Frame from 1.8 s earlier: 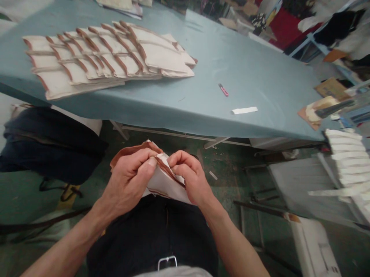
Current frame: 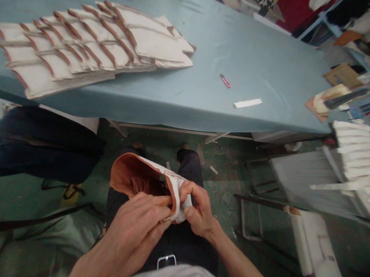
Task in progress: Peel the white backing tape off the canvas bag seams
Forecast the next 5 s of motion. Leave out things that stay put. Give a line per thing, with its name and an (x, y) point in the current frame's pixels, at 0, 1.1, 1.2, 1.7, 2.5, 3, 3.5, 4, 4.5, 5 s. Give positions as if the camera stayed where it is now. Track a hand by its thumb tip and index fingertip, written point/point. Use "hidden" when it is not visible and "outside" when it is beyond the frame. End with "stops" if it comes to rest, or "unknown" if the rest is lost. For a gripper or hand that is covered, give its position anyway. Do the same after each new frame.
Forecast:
white canvas bag with brown lining: (151, 183) (199, 167) (198, 170) (204, 179) (199, 185) (178, 176) (180, 178) (175, 178) (181, 178) (182, 178)
white backing tape strip: (184, 199) (180, 170) (182, 174) (191, 173) (183, 176) (188, 162) (191, 165) (193, 154) (197, 152) (201, 150)
left hand: (160, 218)/(173, 219) (249, 195)/(243, 201) (250, 196)/(245, 202) (247, 202)/(249, 210) (187, 171)/(175, 177) (186, 165)/(178, 170) (182, 168)/(176, 174) (182, 167)/(179, 164) (191, 161)/(188, 160) (194, 162)/(190, 161)
right hand: (183, 210)/(182, 204) (272, 207)/(229, 180) (277, 211)/(232, 183) (283, 215)/(237, 195) (233, 140)/(224, 157) (186, 174)/(197, 166) (194, 168)/(191, 170) (195, 153)/(195, 160) (199, 145)/(199, 159) (205, 146)/(203, 157)

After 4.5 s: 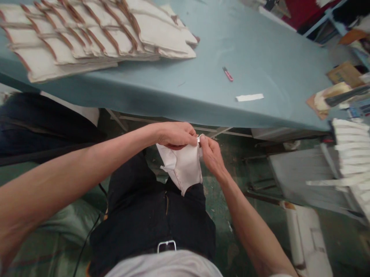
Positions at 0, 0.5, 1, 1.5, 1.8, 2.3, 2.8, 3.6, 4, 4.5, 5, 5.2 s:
white canvas bag with brown lining: (183, 165) (184, 165) (187, 166) (189, 155) (193, 156) (190, 163) (174, 141) (181, 177) (182, 172) (182, 174) (187, 174) (193, 166)
white backing tape strip: (199, 141) (202, 140) (213, 148) (221, 146) (216, 147) (201, 143) (172, 155) (194, 122) (192, 129) (187, 136) (224, 139) (229, 141)
left hand: (193, 149)/(190, 147) (195, 150)/(192, 149) (215, 160)/(203, 165) (214, 163)/(213, 164) (202, 153)/(197, 157) (196, 147)/(186, 155) (184, 143)/(174, 150) (186, 163)/(173, 172) (182, 150)/(178, 180) (176, 165)/(163, 179) (162, 165)/(156, 175) (172, 156)/(173, 157)
right hand: (201, 134)/(200, 149) (207, 135)/(204, 147) (217, 136)/(213, 151) (225, 142)/(218, 157) (224, 144)/(219, 157) (203, 141)/(206, 152) (188, 162)/(188, 182) (201, 125)/(182, 140) (194, 131)/(190, 149) (188, 141)/(188, 154) (235, 121)/(219, 142) (246, 115)/(224, 144)

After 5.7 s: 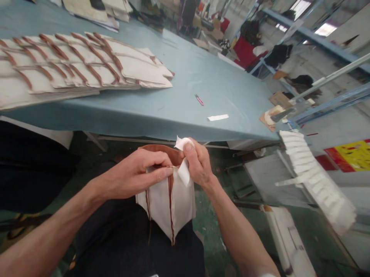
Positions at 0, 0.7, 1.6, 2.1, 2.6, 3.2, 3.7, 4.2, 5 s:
white canvas bag with brown lining: (166, 192) (169, 201) (165, 203) (172, 200) (168, 205) (170, 204) (164, 194) (161, 193) (156, 201)
white backing tape strip: (184, 160) (199, 164) (199, 169) (202, 175) (189, 190) (176, 179) (179, 163) (175, 164) (165, 180)
left hand: (170, 169)/(163, 182) (149, 155)/(148, 179) (151, 188)/(148, 208) (153, 190)/(141, 209) (144, 187)/(150, 192) (168, 187)/(159, 202) (161, 174)/(163, 167) (167, 173)/(164, 174) (160, 177)/(150, 189)
right hand: (186, 143)/(184, 161) (218, 134)/(210, 157) (213, 138)/(210, 159) (215, 144)/(211, 164) (207, 161)/(196, 184) (181, 156)/(174, 174) (183, 164)/(177, 167) (176, 161)/(171, 167) (167, 177)/(169, 183)

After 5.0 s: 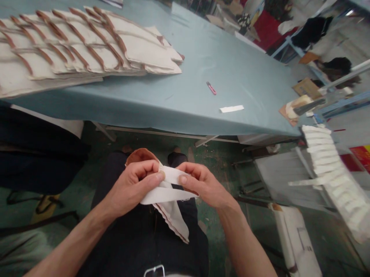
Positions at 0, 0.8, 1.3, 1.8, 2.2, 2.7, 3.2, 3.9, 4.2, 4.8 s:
white canvas bag with brown lining: (162, 202) (167, 199) (168, 201) (166, 201) (164, 202) (154, 197) (150, 195) (153, 197) (152, 199) (158, 199)
white backing tape strip: (172, 178) (170, 177) (174, 179) (173, 180) (174, 180) (165, 174) (162, 173) (162, 172) (174, 175) (161, 174)
left hand: (166, 175)/(156, 186) (178, 185)/(161, 193) (174, 184)/(166, 196) (173, 189)/(164, 195) (170, 190)/(161, 194) (165, 184)/(160, 190) (162, 182)/(160, 189) (153, 181)/(165, 185) (142, 179)/(144, 190) (144, 163)/(143, 191)
right hand: (175, 178)/(176, 181) (190, 177)/(182, 167) (174, 172)/(174, 179) (173, 171)/(175, 180) (178, 166)/(171, 173) (167, 189)/(167, 176) (164, 183)/(166, 170) (161, 177)/(160, 178) (177, 165)/(176, 169) (161, 167)/(161, 167)

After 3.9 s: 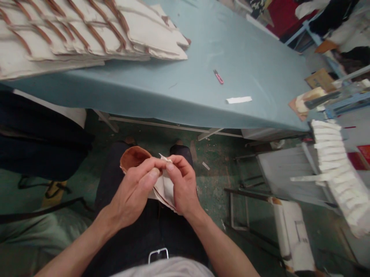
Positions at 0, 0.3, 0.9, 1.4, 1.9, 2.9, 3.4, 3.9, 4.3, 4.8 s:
white canvas bag with brown lining: (157, 183) (156, 185) (163, 185) (157, 179) (164, 179) (163, 179) (163, 179) (164, 180) (162, 178) (159, 181)
white backing tape strip: (166, 160) (179, 163) (165, 161) (164, 161) (166, 160) (166, 160) (167, 159) hidden hidden hidden
left hand: (157, 168)/(169, 173) (146, 166)/(149, 177) (149, 148)/(148, 177) (156, 147)/(157, 177) (169, 178)/(164, 187) (164, 177)/(162, 185) (168, 180)/(166, 187) (168, 174)/(166, 181) (164, 175)/(165, 181) (161, 174)/(164, 178)
right hand: (165, 164)/(164, 165) (181, 153)/(180, 158) (166, 153)/(166, 155) (164, 158)/(165, 159) (167, 156)/(169, 158) (167, 157)/(169, 158) (170, 155)/(172, 156) (166, 172)/(170, 170) (164, 171)/(166, 171) (165, 168)/(166, 170)

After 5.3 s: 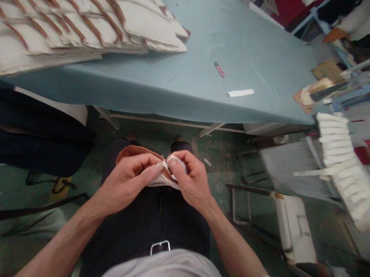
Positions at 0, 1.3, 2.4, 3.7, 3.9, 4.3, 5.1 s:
white canvas bag with brown lining: (159, 172) (155, 173) (154, 170) (152, 169) (152, 168) (148, 165) (146, 162)
left hand: (167, 166)/(164, 178) (163, 159)/(161, 172) (159, 156)/(159, 168) (163, 165)/(162, 168) (161, 166)/(161, 169) (158, 169)/(159, 172) (159, 167)/(160, 173)
right hand: (169, 160)/(168, 164) (163, 160)/(164, 165) (164, 156)/(162, 158) (160, 161)/(162, 163) (161, 164)/(162, 164) (161, 165)/(160, 164) (167, 162)/(164, 170)

